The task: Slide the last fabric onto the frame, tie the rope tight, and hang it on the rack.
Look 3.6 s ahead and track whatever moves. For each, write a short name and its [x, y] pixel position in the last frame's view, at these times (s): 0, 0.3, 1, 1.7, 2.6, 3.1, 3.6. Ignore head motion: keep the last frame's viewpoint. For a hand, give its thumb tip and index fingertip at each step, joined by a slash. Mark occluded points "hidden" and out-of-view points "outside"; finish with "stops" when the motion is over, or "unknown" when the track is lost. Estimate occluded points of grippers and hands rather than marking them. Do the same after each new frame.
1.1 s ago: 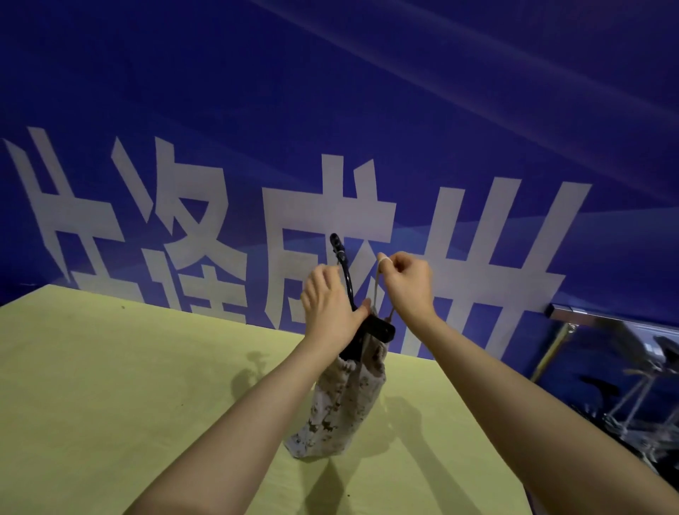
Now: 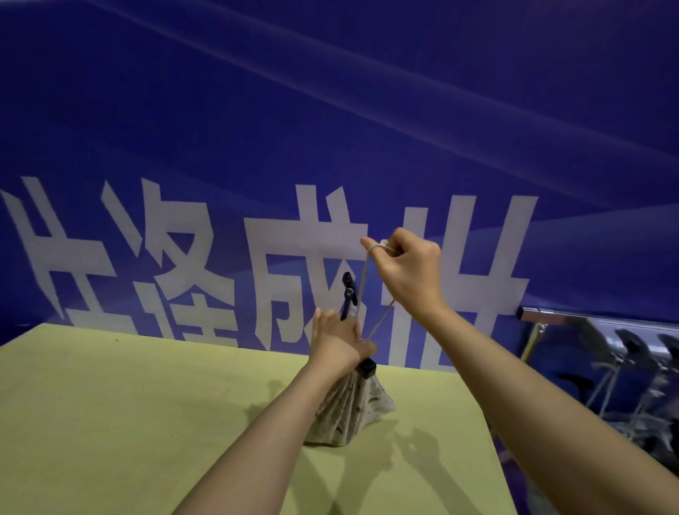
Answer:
camouflage drawstring fabric bag on a black frame: [349, 395] [447, 425] outside outside outside outside outside
left hand: [370, 339]/[358, 341] [446, 354]/[433, 354] outside/[647, 401] outside outside outside outside
right hand: [365, 238]/[385, 259] [470, 232]/[505, 266] outside outside outside outside outside

